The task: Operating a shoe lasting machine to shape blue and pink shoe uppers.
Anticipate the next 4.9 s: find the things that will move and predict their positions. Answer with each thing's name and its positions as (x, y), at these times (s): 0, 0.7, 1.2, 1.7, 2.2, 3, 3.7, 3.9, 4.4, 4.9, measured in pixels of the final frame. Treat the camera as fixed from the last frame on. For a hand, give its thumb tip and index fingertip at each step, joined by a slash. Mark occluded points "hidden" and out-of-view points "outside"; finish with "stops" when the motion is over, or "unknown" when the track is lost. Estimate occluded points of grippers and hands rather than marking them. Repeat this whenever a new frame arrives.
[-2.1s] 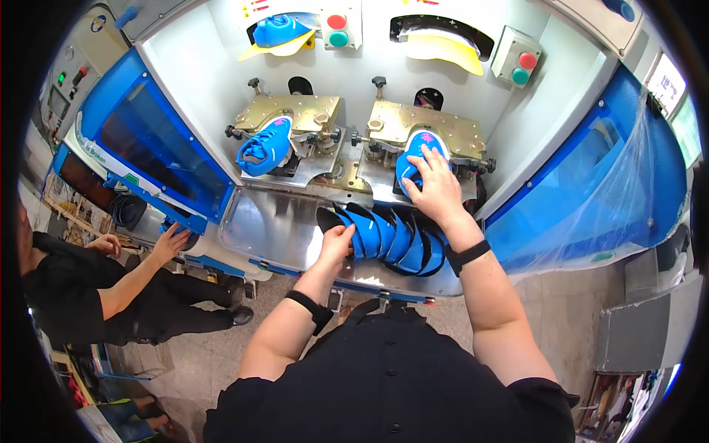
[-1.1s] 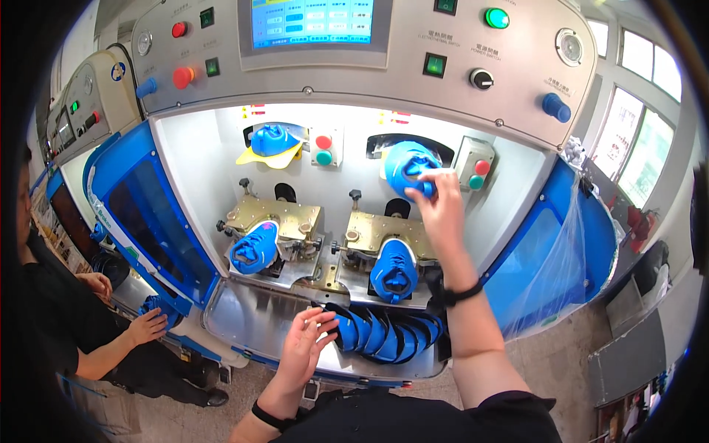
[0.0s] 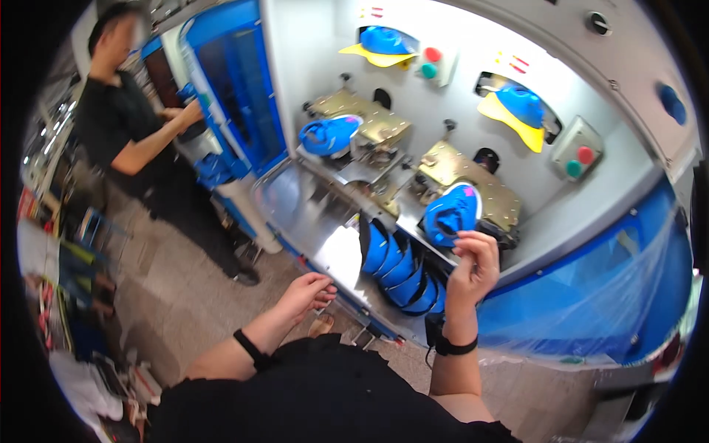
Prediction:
left hand: (327, 279)/(330, 282) (339, 261)/(340, 263) (301, 209)/(305, 214) (320, 158)/(325, 163) (319, 141)/(331, 150) (317, 140)/(326, 157) (322, 154)/(330, 167) (318, 149)/(328, 160) stops
right hand: (472, 245)/(461, 243) (387, 290)/(379, 289) (298, 167)/(313, 139) (302, 185)/(321, 159) (299, 222)/(313, 216) (328, 295)/(343, 275) (333, 287)/(334, 264) (336, 286)/(336, 264) (308, 279)/(322, 246) (303, 269)/(317, 242)

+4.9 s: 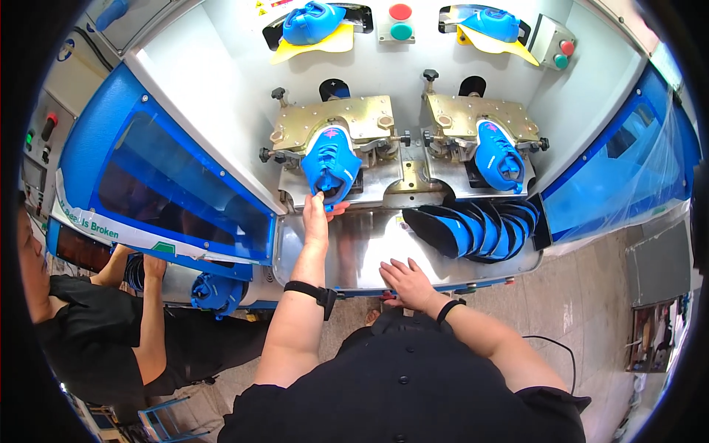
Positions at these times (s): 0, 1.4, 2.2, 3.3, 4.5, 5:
blue shoe upper: (330, 165) (405, 231) (418, 244) (518, 239) stops
blue shoe upper: (312, 23) (312, 23) (312, 23) (312, 23) (326, 160) (325, 158)
stack of blue shoe uppers: (474, 229) (481, 229) (443, 234) stops
left hand: (318, 191)/(329, 191) (395, 266)/(398, 248) (417, 285)/(412, 265) (422, 255)/(426, 245) (311, 192)/(328, 189) (311, 188)/(330, 187)
right hand: (392, 301)/(384, 270) (530, 219)/(541, 209) (483, 300)/(497, 283) (440, 75)/(436, 69) (311, 192)/(310, 163) (313, 185)/(313, 162)

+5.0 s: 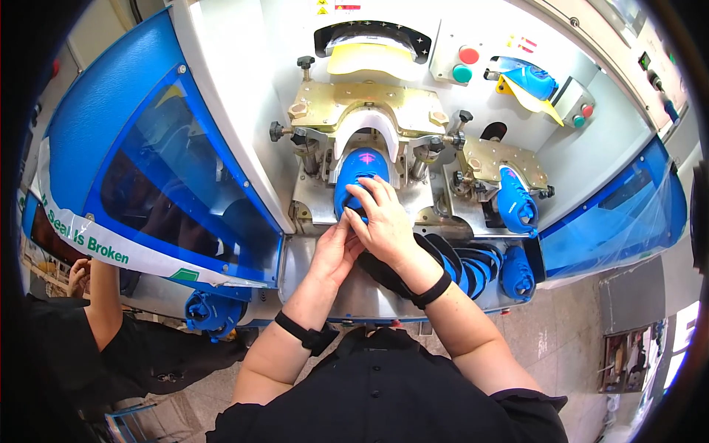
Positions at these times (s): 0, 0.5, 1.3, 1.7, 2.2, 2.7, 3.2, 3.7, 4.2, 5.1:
blue shoe upper: (516, 203) (516, 203) (516, 203) (516, 203) (516, 203) (516, 203) (516, 203) (516, 203) (514, 201) (394, 284)
blue shoe upper: (360, 184) (360, 183) (350, 173) (361, 191) stops
blue shoe upper: hidden hidden hidden hidden (391, 270) (357, 275) (387, 65) (371, 41) stops
left hand: (341, 213)/(357, 213) (343, 213)/(356, 218) (317, 203)/(327, 199) (329, 212)/(349, 204) (351, 269)/(355, 282) (344, 303)/(366, 278) (322, 279)/(350, 267) (285, 292)/(307, 284) (352, 279)/(374, 280) (388, 312)/(373, 297)
right hand: (350, 211)/(353, 187) (347, 212)/(353, 187) (325, 216)/(337, 184) (353, 250)/(364, 213) (406, 275)/(409, 266) (401, 332)/(414, 309) (400, 83)/(415, 65) (432, 106)/(432, 92) (526, 206)/(534, 204) (429, 337)/(425, 326)

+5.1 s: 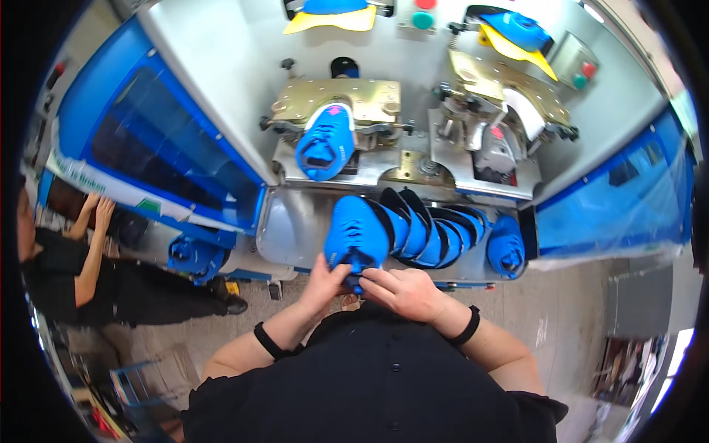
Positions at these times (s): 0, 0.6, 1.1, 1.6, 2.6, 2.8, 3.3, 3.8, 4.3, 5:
blue shoe upper: (516, 30) (516, 30) (517, 68) (500, 155) (503, 150) (504, 150) (505, 153) (493, 156) (496, 169) (496, 169)
blue shoe upper: (356, 237) (285, 223) stops
left hand: (347, 265)/(338, 250) (278, 248)/(271, 242) (407, 254)/(409, 251) (489, 180)/(493, 186) (482, 178)/(486, 189) (481, 176)/(486, 188) (480, 176)/(482, 189) (483, 177)/(477, 192) (276, 306)/(295, 296) (236, 413)/(242, 391)
right hand: (377, 295)/(372, 282) (545, 63)/(549, 55) (538, 103)/(544, 102) (503, 191)/(508, 185) (492, 175)/(497, 155) (492, 174)/(497, 155) (491, 173)/(495, 157) (497, 168)/(499, 151) (350, 274)/(325, 253) (248, 374)/(237, 351)

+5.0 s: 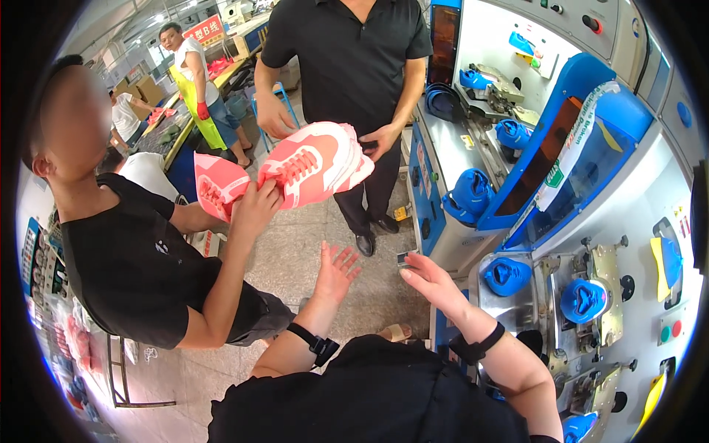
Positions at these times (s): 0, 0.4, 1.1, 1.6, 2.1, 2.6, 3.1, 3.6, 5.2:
pink shoe upper: hidden hidden (362, 139) (407, 159) (413, 159) (466, 218) (547, 294) (633, 391) hidden
pink shoe upper: hidden hidden (363, 154) (419, 172) (426, 177) (492, 178) (538, 294) (576, 320) (532, 314)
left hand: (322, 243)/(339, 246) (310, 236)/(321, 232) (303, 201)/(327, 187) (371, 189)/(395, 182) (394, 208)/(422, 213) (398, 213)/(424, 198) (537, 303)/(544, 294) (566, 304)/(570, 321) (520, 272)/(530, 287)
right hand: (403, 274)/(409, 255) (386, 225)/(390, 225) (374, 156)/(390, 126) (451, 177)/(446, 161) (458, 177)/(452, 160) (504, 218)/(511, 196) (574, 364)/(598, 358) (600, 433)/(611, 432) (531, 349)/(533, 334)

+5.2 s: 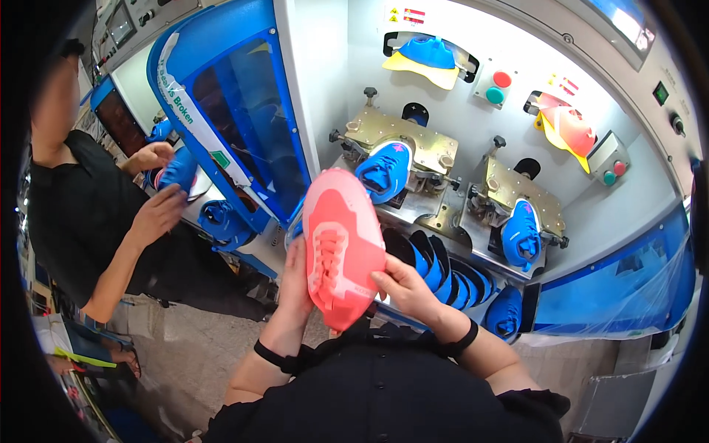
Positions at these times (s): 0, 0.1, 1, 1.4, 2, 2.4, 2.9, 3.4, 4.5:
blue shoe upper: (383, 172) (383, 172) (383, 172) (383, 172) (355, 242) (527, 321) (510, 311) stops
blue shoe upper: (428, 52) (428, 52) (428, 52) (428, 52) (428, 52) (428, 52) (428, 52) (424, 47) (383, 160)
pink shoe upper: (342, 249) (334, 255) (293, 293) (281, 292) (321, 287) (304, 281) (337, 263) (311, 256) (385, 226)
left hand: (294, 239)/(318, 233) (308, 250)/(324, 243) (280, 264)/(286, 244) (277, 256)/(291, 242) (324, 250)/(340, 227) (320, 237)/(335, 219) (347, 219)/(362, 212) (333, 203)/(359, 193) (365, 197)/(377, 205)
right hand: (373, 272)/(362, 260) (355, 276)/(344, 263) (368, 226)/(371, 209) (372, 318)/(371, 284) (363, 270)/(382, 237) (524, 347)/(531, 339) (530, 327)/(534, 330) (437, 53)/(444, 44) (387, 187)/(385, 166)

